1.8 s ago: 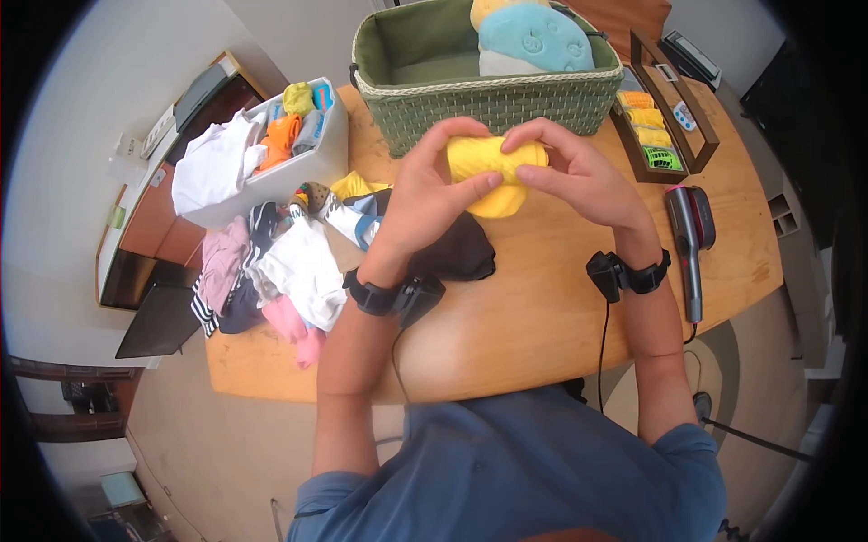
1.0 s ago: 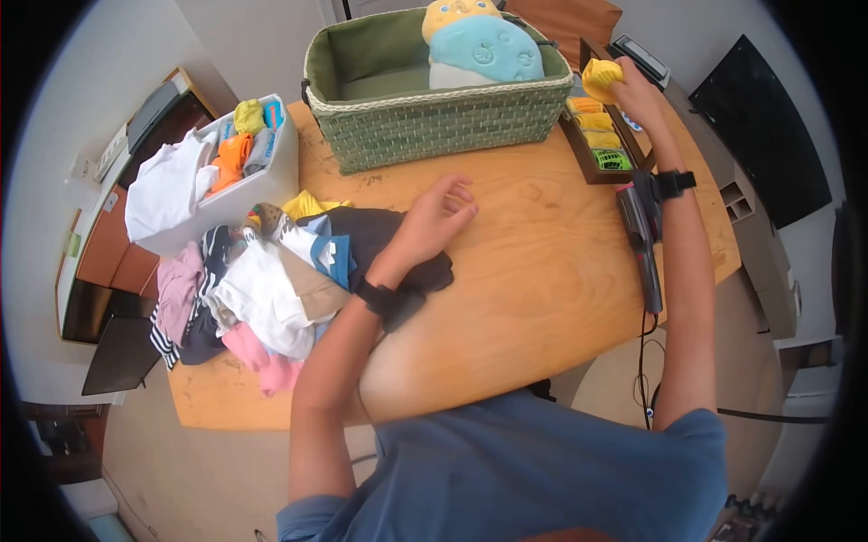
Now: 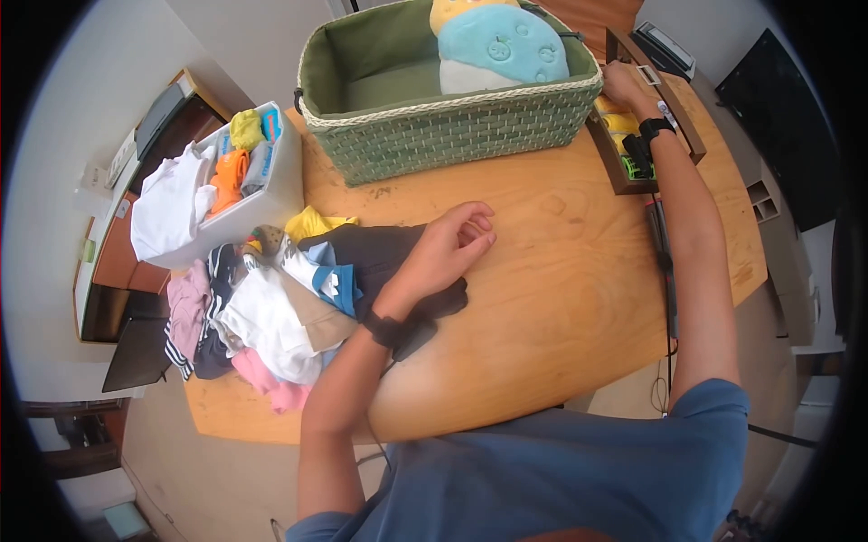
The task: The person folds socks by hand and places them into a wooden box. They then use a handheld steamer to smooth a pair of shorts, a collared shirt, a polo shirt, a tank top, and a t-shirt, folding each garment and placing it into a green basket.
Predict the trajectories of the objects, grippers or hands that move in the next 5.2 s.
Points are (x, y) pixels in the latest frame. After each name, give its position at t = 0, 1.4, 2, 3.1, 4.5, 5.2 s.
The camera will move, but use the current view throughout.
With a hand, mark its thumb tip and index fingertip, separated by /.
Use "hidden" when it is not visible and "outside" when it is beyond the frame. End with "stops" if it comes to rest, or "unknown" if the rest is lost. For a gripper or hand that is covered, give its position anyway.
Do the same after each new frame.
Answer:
yellow sock with lettering: (313, 222) (389, 218) (456, 214) (499, 231) (594, 256) (490, 283)
yellow sock with lettering: hidden hidden hidden (413, 238) (398, 294) (441, 304)
left hand: (491, 239)/(489, 219) (355, 215)/(355, 181) (351, 206)/(341, 198) (409, 214)/(413, 164) (367, 216)/(389, 195) (444, 222)/(454, 182)
right hand: (604, 81)/(597, 75) (392, 264)/(377, 228) (457, 213)/(439, 177) (489, 194)/(461, 174) (631, 269)/(592, 247) (480, 286)/(467, 254)

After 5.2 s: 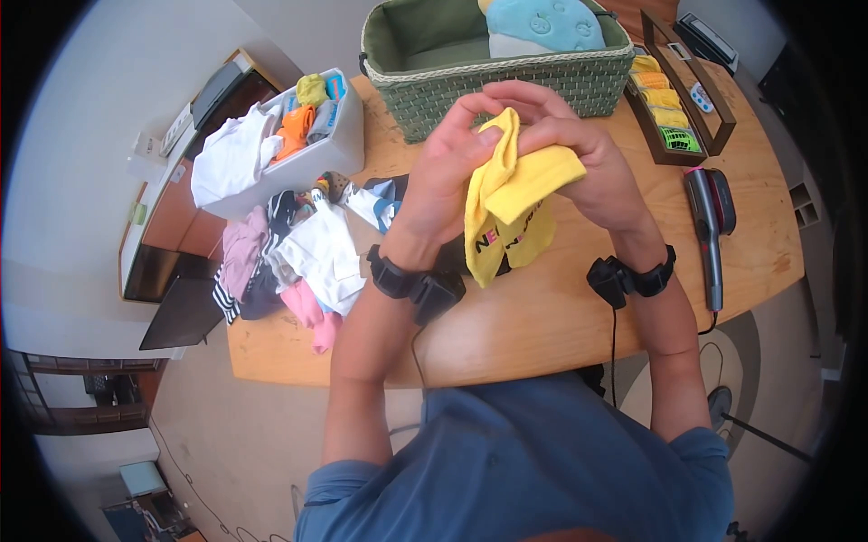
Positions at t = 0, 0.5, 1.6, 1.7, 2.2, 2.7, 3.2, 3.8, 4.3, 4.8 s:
yellow sock with lettering: (532, 201) (532, 191) (520, 179) (518, 185) (512, 224) (504, 198) (513, 196) (506, 185) stops
yellow sock with lettering: (487, 203) (479, 207) (507, 135) (507, 132) (512, 217) (504, 193) (511, 191) (505, 181) stops
left hand: (490, 128)/(498, 104) (488, 146)/(495, 129) (495, 153)/(497, 121) (497, 152)/(495, 123) (473, 168)/(502, 158) (500, 162)/(495, 129) (488, 178)/(501, 154) (496, 161)/(490, 117) (490, 162)/(501, 135) (505, 151)/(500, 121)
right hand: (520, 181)/(508, 151) (529, 160)/(519, 141) (528, 131)/(530, 77) (520, 145)/(509, 92) (551, 161)/(528, 150) (518, 161)/(508, 117) (529, 169)/(516, 144) (524, 151)/(520, 105) (516, 163)/(507, 121) (527, 157)/(509, 128)

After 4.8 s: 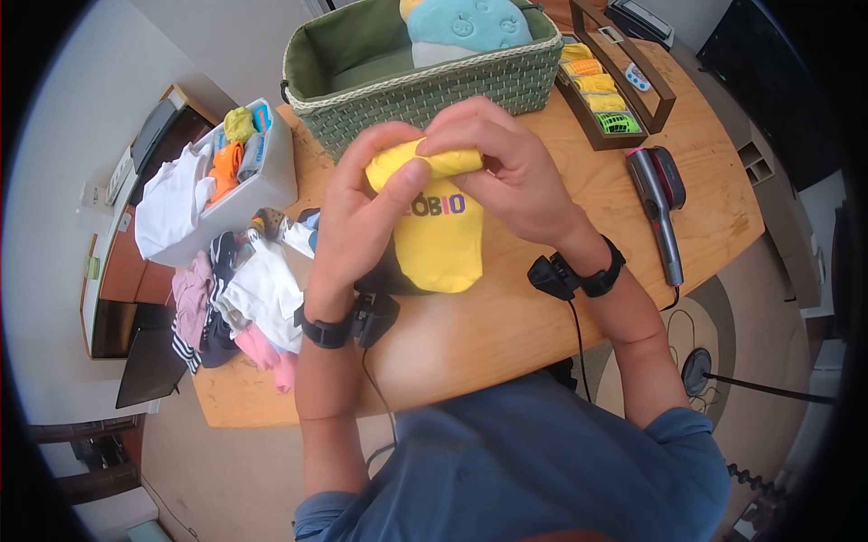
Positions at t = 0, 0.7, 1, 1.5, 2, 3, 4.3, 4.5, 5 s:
yellow sock with lettering: (435, 207) (426, 188) (428, 173) (450, 175) (600, 20) hidden hidden hidden hidden
yellow sock with lettering: (434, 203) (424, 184) (426, 170) (448, 175) (600, 20) hidden hidden hidden hidden
dark gray shorts: (387, 275) (387, 275) (387, 275) (387, 275) (387, 275) (387, 275) (387, 275) (387, 275) (345, 302)
left hand: (425, 171)/(418, 139) (422, 174)/(414, 141) (425, 167)/(414, 133) (445, 198)/(447, 170) (466, 189)/(465, 164) (472, 203)/(480, 189) (463, 207)/(466, 190) (339, 238)/(332, 213) (265, 281)/(265, 260)
right hand: (450, 172)/(426, 146) (444, 171)/(430, 125) (444, 166)/(433, 124) (462, 191)/(469, 162) (602, 34)/(619, 37) (546, 35)/(543, 33) (556, 105)/(551, 104) (470, 228)/(457, 206) (427, 212)/(414, 209)

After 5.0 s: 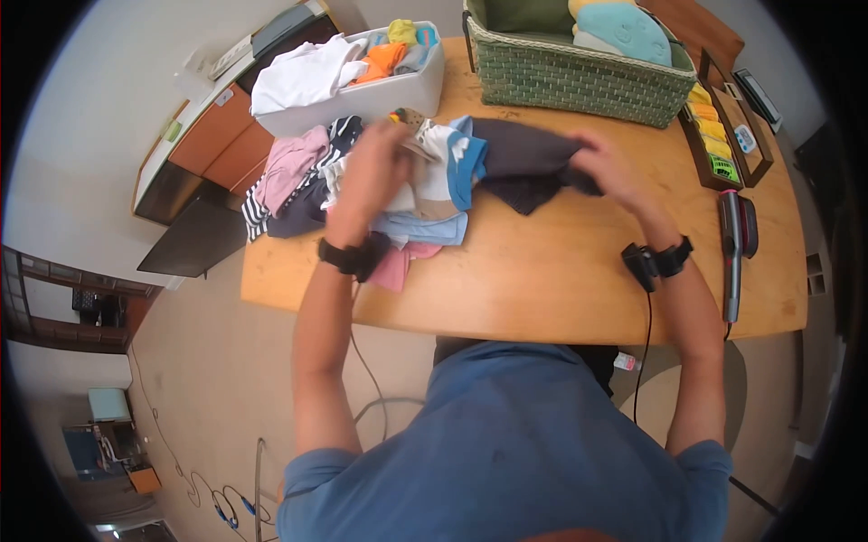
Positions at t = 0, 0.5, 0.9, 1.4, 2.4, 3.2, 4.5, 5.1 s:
dark gray shorts: (526, 163) (641, 237) (665, 264) (635, 261) (622, 274) (619, 269) (616, 243) (619, 236)
left hand: (401, 155)/(411, 136) (558, 263)/(571, 229) (604, 268)/(622, 247) (623, 257)/(634, 220) (586, 215)/(595, 196) (567, 181)/(615, 175) (549, 176)/(543, 136) (541, 196)/(540, 183)
right hand: (573, 154)/(561, 149) (692, 247)/(694, 205) (695, 308)/(692, 266) (623, 291)/(618, 262) (657, 225)/(627, 223) (617, 267)/(639, 204) (678, 223)/(678, 186) (735, 275)/(750, 257)

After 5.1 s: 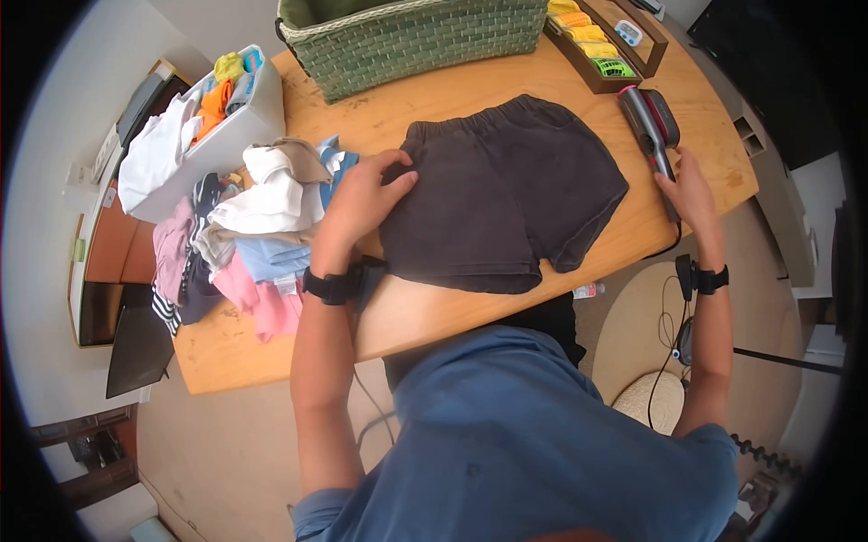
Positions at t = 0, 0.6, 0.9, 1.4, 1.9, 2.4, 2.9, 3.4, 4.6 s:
dark gray shorts: (499, 194) (499, 194) (499, 194) (499, 194) (499, 194) (499, 194) (517, 199) (573, 224) (496, 204)
gray and pink handheld steamer: (652, 135) (569, 153) (576, 155) (581, 203) (515, 192) (548, 205) (658, 138) (685, 159) (656, 133)
left hand: (409, 177)/(405, 163) (408, 171)/(410, 160) (406, 176)/(410, 164) (407, 175)/(409, 163) (401, 161)/(403, 154) (396, 162)/(401, 156) (400, 142)/(410, 130) (504, 172)/(486, 106) (416, 160)/(415, 140)
right hand: (665, 172)/(676, 147) (613, 214)/(601, 196) (604, 212)/(598, 199) (629, 259)/(613, 239) (558, 258)/(542, 231) (610, 273)/(590, 235) (656, 185)/(671, 161) (567, 214)/(540, 168) (656, 180)/(661, 169)

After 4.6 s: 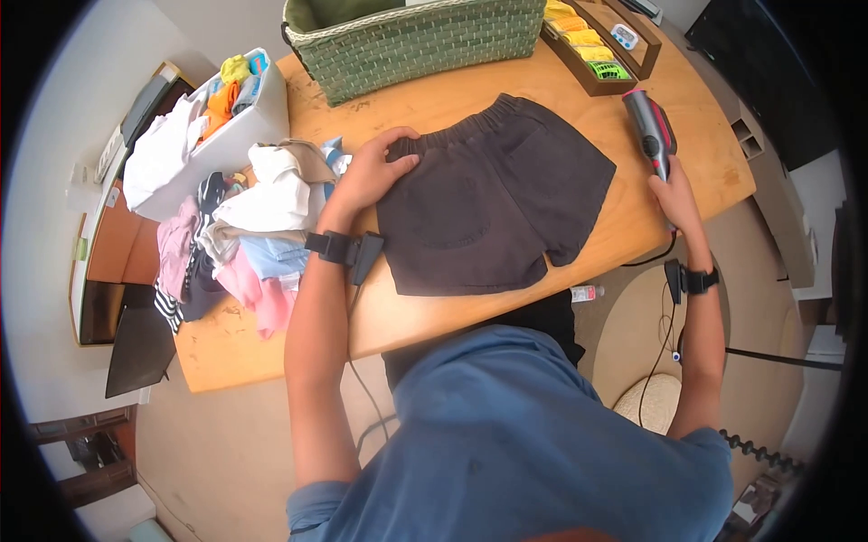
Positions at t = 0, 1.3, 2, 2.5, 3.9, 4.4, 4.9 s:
dark gray shorts: (494, 201) (494, 191) (506, 205) (508, 209) (490, 184) (487, 190) (518, 211)
gray and pink handheld steamer: (651, 133) (497, 273) (670, 148) (669, 155) stops
left hand: (417, 160)/(416, 141) (415, 156)/(409, 144) (474, 144)/(447, 126) (463, 110)/(463, 110) (412, 167)/(393, 147) (420, 172)/(397, 142) (506, 170)/(498, 114)
right hand: (651, 179)/(656, 169) (551, 313)/(528, 290) (664, 180)/(678, 165) (574, 259)/(567, 259) (555, 221)/(547, 203) (497, 201)/(481, 166) (530, 151)/(489, 150)

